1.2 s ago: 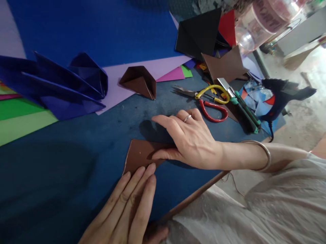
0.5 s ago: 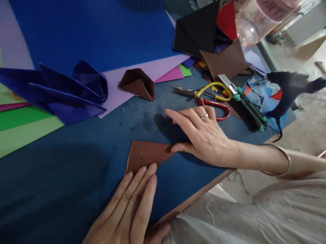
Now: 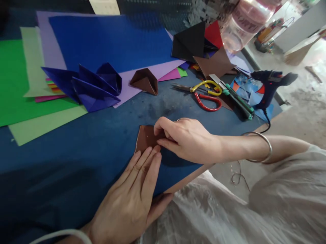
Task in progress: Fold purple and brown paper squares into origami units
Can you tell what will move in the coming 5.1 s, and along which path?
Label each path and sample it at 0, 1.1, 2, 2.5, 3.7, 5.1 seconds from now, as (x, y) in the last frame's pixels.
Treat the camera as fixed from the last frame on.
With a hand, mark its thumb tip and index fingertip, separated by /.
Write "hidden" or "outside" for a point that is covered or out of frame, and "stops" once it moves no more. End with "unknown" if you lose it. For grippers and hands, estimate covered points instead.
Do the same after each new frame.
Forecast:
brown paper folded into a flat triangle: (146, 140) (150, 140) (150, 142) (152, 139) (150, 145) (149, 147)
left hand: (170, 188)/(158, 156) (168, 181)/(156, 165) (158, 168)/(161, 158) (168, 149)/(152, 173) (150, 163)/(136, 188) (127, 144)/(119, 164)
right hand: (162, 140)/(158, 134) (179, 132)/(177, 123) (163, 142)/(161, 142) (164, 140)/(160, 140) stops

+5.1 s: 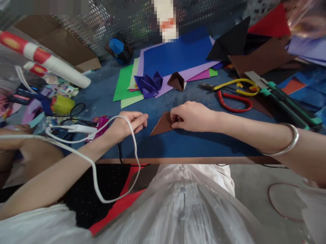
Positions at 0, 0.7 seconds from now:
left hand: (150, 115)/(145, 126) (157, 107)/(158, 106)
right hand: (175, 124)/(173, 123) (168, 119)/(170, 116)

